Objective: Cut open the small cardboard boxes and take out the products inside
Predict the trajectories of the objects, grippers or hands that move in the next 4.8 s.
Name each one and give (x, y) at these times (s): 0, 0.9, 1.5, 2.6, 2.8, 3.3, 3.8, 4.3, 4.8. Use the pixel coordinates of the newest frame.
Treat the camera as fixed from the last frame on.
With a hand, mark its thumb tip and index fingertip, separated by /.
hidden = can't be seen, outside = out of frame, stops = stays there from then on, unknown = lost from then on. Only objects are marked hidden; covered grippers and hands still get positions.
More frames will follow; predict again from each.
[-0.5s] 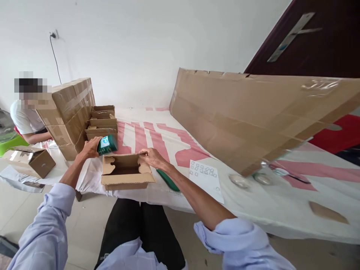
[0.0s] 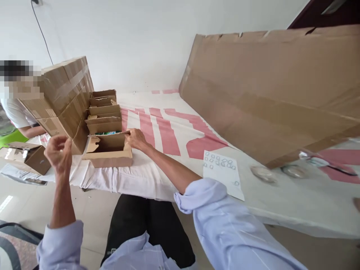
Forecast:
small cardboard box: (110, 151) (108, 125) (112, 113) (106, 123) stops
small cardboard box: (26, 157) (26, 157) (26, 157) (26, 157) (26, 157) (26, 157) (37, 160) (36, 161) (87, 163)
green utility knife: (173, 171) (173, 171) (178, 169) (178, 175) (178, 175) (178, 177) (177, 177) (177, 177) (171, 173)
left hand: (77, 140)/(75, 138) (114, 134)/(111, 141) (121, 123)/(118, 122) (113, 190)/(112, 182) (99, 194)/(98, 185) (73, 193)/(72, 186) (33, 161)/(25, 156) (32, 159)/(33, 159) (87, 162)/(86, 165)
right hand: (124, 135)/(121, 135) (170, 159)/(168, 155) (180, 173)/(180, 170) (178, 180)/(180, 177) (178, 179)/(179, 176) (177, 179)/(179, 177) (177, 180)/(179, 178) (177, 179)/(178, 176) (164, 172)/(165, 166)

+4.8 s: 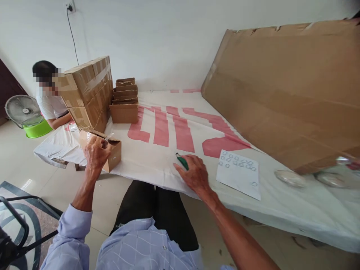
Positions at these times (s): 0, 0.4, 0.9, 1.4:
small cardboard box: (102, 150) (106, 150) (133, 156) (137, 156)
green utility knife: (182, 161) (191, 165) (191, 165) hidden
left hand: (106, 144)/(105, 146) (92, 140)/(89, 140) (117, 157)/(113, 144) (125, 151)/(124, 144)
right hand: (175, 163)/(177, 158) (111, 175)/(127, 146) (156, 169)/(151, 144) (161, 145)/(161, 144)

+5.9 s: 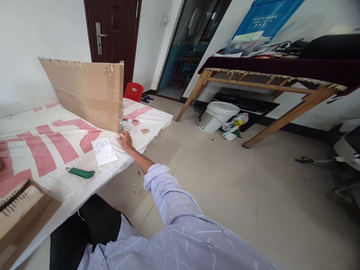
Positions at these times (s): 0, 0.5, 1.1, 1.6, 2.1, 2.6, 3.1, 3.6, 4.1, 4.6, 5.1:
small cardboard box: hidden hidden (8, 237) (24, 234) (29, 235) (38, 228) (46, 216) (21, 239) (32, 234) (33, 234) (34, 239)
right hand: (117, 139)/(116, 136) (116, 136)/(119, 134) (117, 143)/(120, 140) (66, 179)/(65, 175) (47, 207)/(47, 198) (57, 202)/(59, 193) (68, 188)/(71, 180) (12, 237)/(5, 242) (20, 236)/(29, 233) (17, 234)/(23, 233) (21, 236)/(26, 237)

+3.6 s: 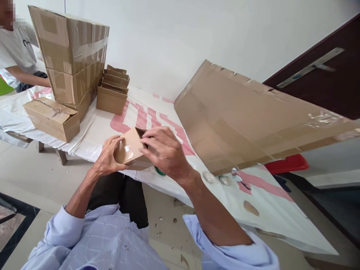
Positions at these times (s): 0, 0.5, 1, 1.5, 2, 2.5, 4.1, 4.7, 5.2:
small cardboard box: (135, 150) (133, 153) (134, 153) (132, 156) (132, 154) (141, 145) hidden (133, 148) (131, 156)
left hand: (126, 168)/(125, 140) (129, 167)/(129, 140) (130, 167)/(130, 139) (131, 169)/(131, 140) (131, 169)/(131, 140) (126, 160)/(121, 134) unknown
right hand: (143, 146)/(140, 145) (132, 148)/(134, 151) (132, 145)/(132, 148) (132, 148)/(131, 151) (131, 146)/(128, 150) (199, 141)/(199, 148) (189, 163)/(185, 165) (150, 148)/(149, 142) (146, 176)/(145, 178)

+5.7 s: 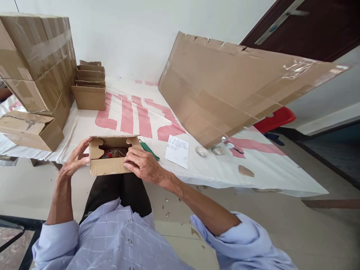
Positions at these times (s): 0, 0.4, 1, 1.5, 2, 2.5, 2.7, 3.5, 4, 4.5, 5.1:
small cardboard box: (114, 155) (115, 152) (116, 152) (115, 141) stops
red snack packet: (114, 154) (114, 154) (112, 155) (118, 135) (107, 124) (108, 112) (109, 100) (108, 107) (107, 111) (113, 77) (148, 79)
left hand: (91, 159)/(93, 138) (98, 166)/(92, 135) (99, 166)/(92, 134) (99, 150)/(93, 124) (90, 116)/(98, 118) (95, 109)/(97, 107) (84, 89)/(92, 102) (91, 95)/(91, 109) (93, 100)/(92, 110) (83, 65)/(84, 87) (92, 82)/(94, 88)
right hand: (125, 161)/(124, 166) (125, 145)/(118, 138) (122, 150)/(120, 152) (130, 125)/(129, 132) (125, 119)/(117, 118) (129, 110)/(123, 107) (132, 103)/(128, 97) (117, 104)/(120, 106) (114, 107)/(118, 108) (134, 79)/(128, 79) (159, 85)/(157, 85)

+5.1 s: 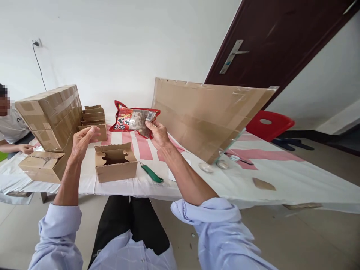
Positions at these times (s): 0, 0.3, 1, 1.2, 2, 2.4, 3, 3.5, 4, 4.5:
small cardboard box: (116, 163) (116, 163) (116, 150) (114, 148) (97, 142) (96, 137) (99, 131) stops
red snack packet: (134, 120) (122, 126) (98, 142) (97, 139) hidden hidden hidden hidden hidden hidden
green utility knife: (151, 173) (151, 173) (151, 173) (151, 173) (151, 173) (151, 173) (152, 169) (149, 169) (151, 165) (155, 173)
left hand: (95, 127)/(98, 129) (105, 134)/(99, 128) (94, 138)/(91, 138) (92, 138)/(91, 137) (102, 156)/(99, 159) (101, 145)/(98, 150) (105, 139)/(102, 141) (109, 152)/(106, 150) (111, 171)/(109, 168) (102, 185)/(101, 181)
right hand: (144, 121)/(144, 120) (127, 126)/(130, 125) (127, 152)/(130, 153) (122, 148)/(131, 152) (115, 140)/(115, 139) (141, 176)/(137, 178) (153, 175)/(150, 170) (153, 176)/(150, 170) (155, 173)/(154, 168) (159, 178)/(158, 174)

